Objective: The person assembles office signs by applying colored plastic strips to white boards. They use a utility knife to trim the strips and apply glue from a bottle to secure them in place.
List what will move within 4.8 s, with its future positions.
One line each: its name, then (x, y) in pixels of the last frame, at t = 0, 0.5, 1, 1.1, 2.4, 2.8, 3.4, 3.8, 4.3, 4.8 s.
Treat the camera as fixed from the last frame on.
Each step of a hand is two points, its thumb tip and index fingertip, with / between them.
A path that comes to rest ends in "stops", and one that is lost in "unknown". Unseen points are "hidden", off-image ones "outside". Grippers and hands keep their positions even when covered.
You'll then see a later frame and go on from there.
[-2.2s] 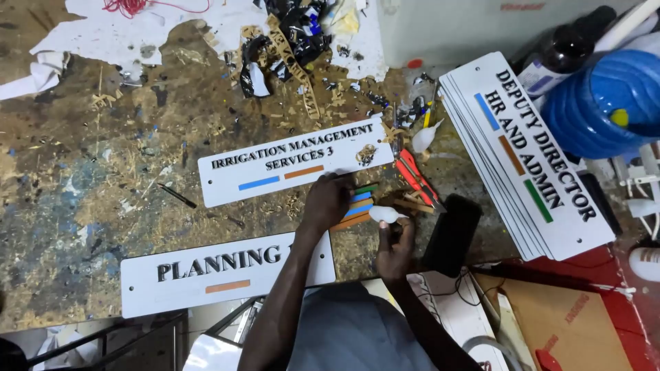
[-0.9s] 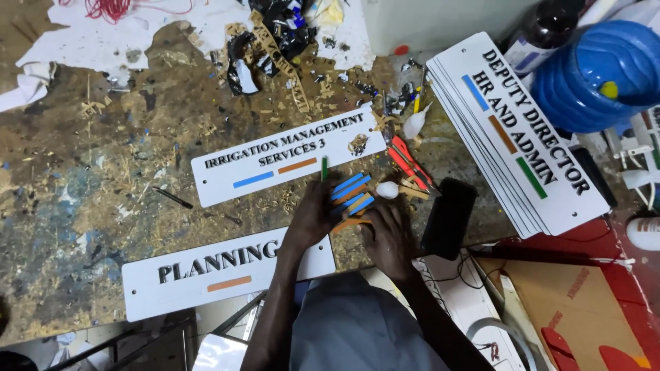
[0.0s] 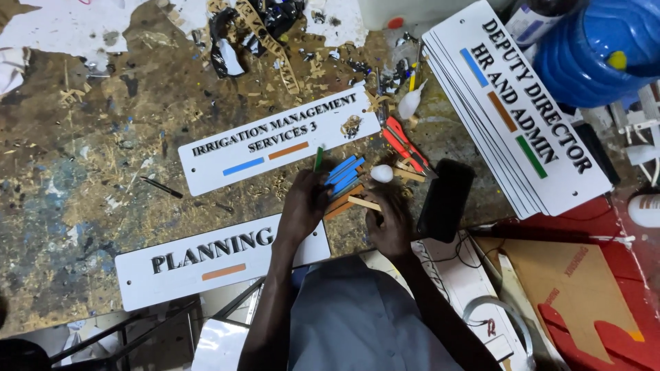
green plastic strip: (319, 159) (324, 166) (322, 167) (322, 167) (315, 150) (323, 145) (314, 173) (322, 185) (352, 200) (301, 239)
left hand: (330, 194)/(329, 178) (338, 207)/(334, 185) (335, 211)/(332, 184) (336, 212)/(333, 184) (332, 182)/(323, 171) (339, 183)/(334, 164) (320, 208)/(323, 198) (314, 211)/(326, 205) (344, 222)/(353, 220) (283, 250)/(285, 237)
right hand: (367, 205)/(363, 193) (366, 204)/(353, 204) (387, 210)/(376, 204) (406, 188)/(397, 179) (358, 205)/(349, 198) (342, 200)/(339, 184) (361, 212)/(354, 202) (371, 211)/(368, 204) (353, 206)/(349, 194) (321, 233)/(318, 227)

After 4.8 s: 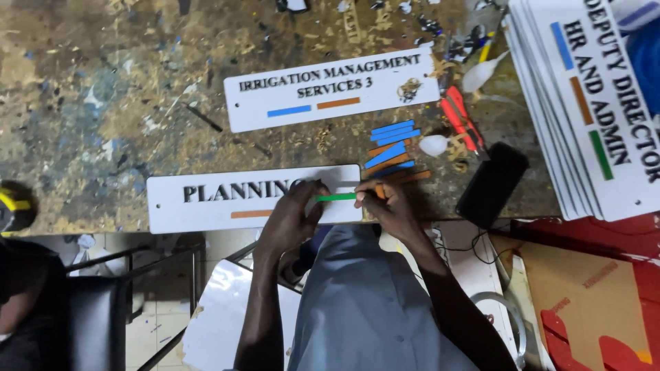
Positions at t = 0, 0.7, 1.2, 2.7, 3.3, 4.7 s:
green plastic strip: (336, 197) (316, 205) hidden (318, 207) stops
blue plastic strip: hidden hidden hidden hidden (284, 208) (203, 215)
left hand: (321, 202)/(325, 190) (271, 207)/(280, 196) (324, 201)/(324, 192) (380, 161)/(379, 157) (256, 208)/(263, 207) (259, 213)/(271, 209)
right hand: (358, 195)/(355, 188) (335, 201)/(330, 196) (330, 210)/(315, 180) (403, 190)/(409, 180) (288, 212)/(292, 202) (323, 201)/(316, 191)

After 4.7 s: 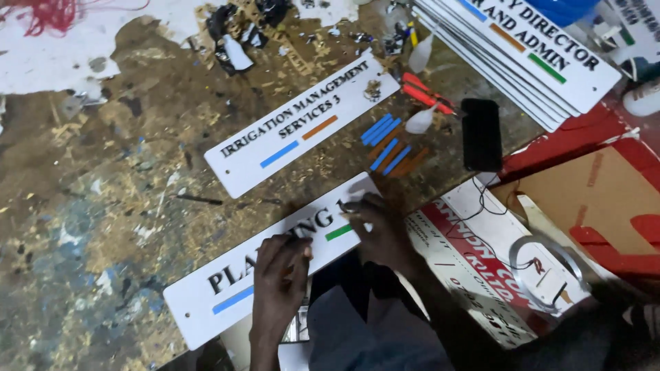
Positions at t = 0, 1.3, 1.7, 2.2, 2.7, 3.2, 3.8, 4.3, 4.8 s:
bunch of blue and orange strips: (390, 145) (390, 145) (390, 145) (440, 175) (433, 175) (438, 178) (427, 169) (426, 166) (415, 165)
left hand: (307, 253)/(314, 244) (431, 178)/(422, 172) (411, 173)/(398, 165) (414, 178)/(402, 158) (448, 190)/(440, 177) (400, 163)/(390, 152) (390, 163)/(379, 150) (392, 155)/(385, 152) (429, 153)/(416, 155)
right hand: (352, 217)/(341, 210) (407, 179)/(400, 172) (447, 155)/(444, 167) (431, 168)/(414, 181) (427, 174)/(417, 172) (434, 160)/(427, 171) (417, 162)/(417, 164) (417, 156)/(413, 153) (403, 153)/(402, 157)

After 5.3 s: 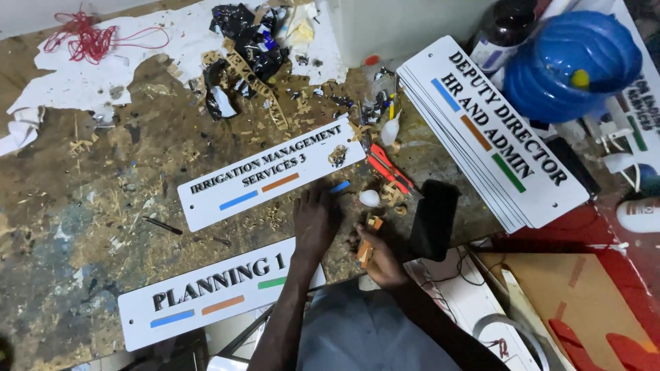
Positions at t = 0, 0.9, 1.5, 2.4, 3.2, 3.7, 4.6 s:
bunch of blue and orange strips: (368, 240) (380, 256) (485, 218) (614, 125) (572, 66) (625, 83) (546, 88)
left hand: (340, 211)/(333, 196) (334, 203)/(331, 196) (511, 157)/(509, 147) (543, 143)/(552, 125) (554, 139)/(548, 134) (555, 137)/(553, 130) (546, 139)/(545, 132)
right hand: (354, 224)/(353, 219) (370, 241)/(370, 244) (470, 204)/(470, 182) (585, 117)/(592, 128) (566, 73)/(572, 58) (609, 78)/(614, 76) (528, 97)/(546, 78)

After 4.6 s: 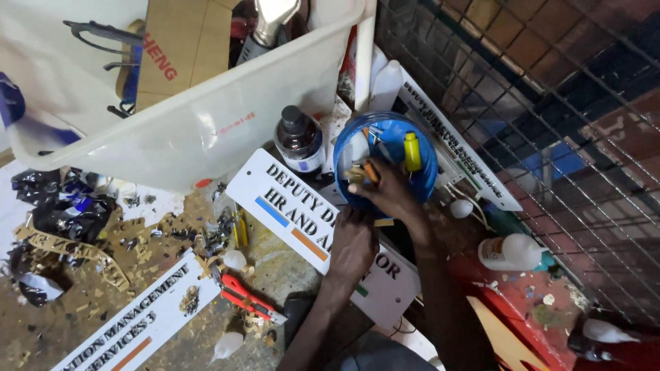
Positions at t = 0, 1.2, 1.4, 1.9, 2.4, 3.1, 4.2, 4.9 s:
blue and orange strip pair: hidden (409, 175) (401, 185) (316, 269) (271, 355) outside (455, 257) (358, 252)
Deputy Director Engineering Advisory Services sign: (454, 139) (454, 139) (454, 139) (454, 139) (454, 139) (454, 139) (423, 133) (389, 153)
left hand: (375, 229)/(376, 218) (383, 172)/(372, 142) (375, 175)/(377, 145) (304, 275)/(303, 264) (247, 363)/(263, 356) outside (458, 252)/(470, 261) (363, 252)/(376, 254)
right hand: (349, 189)/(361, 165) (436, 177)/(432, 176) (428, 188)/(418, 184) (334, 255)/(327, 253) (287, 353)/(279, 336) outside (478, 177)/(474, 171) (467, 228)/(451, 214)

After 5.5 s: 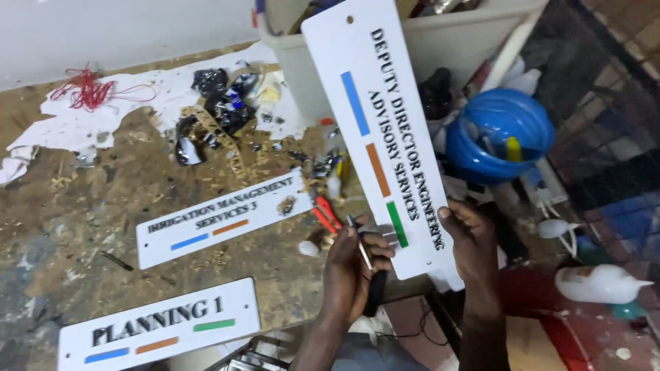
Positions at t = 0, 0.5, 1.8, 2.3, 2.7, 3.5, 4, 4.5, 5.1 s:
Deputy Director Engineering Advisory Services sign: (384, 139) (303, 156) (314, 263) (294, 254) (241, 254) (267, 299) (294, 313) (307, 322) (302, 298)
left hand: (351, 230)/(368, 218) (236, 141)/(235, 147) (286, 307)/(298, 313) (273, 294)/(274, 311) (227, 282)/(227, 315) (320, 346)/(326, 329) (348, 355)/(354, 337) (362, 356)/(369, 340) (349, 342)/(355, 324)
right hand: (436, 208)/(430, 199) (334, 216)/(340, 209) (418, 344)/(411, 313) (384, 330)/(397, 298) outside/(354, 325) outside outside outside (416, 341)/(431, 361)

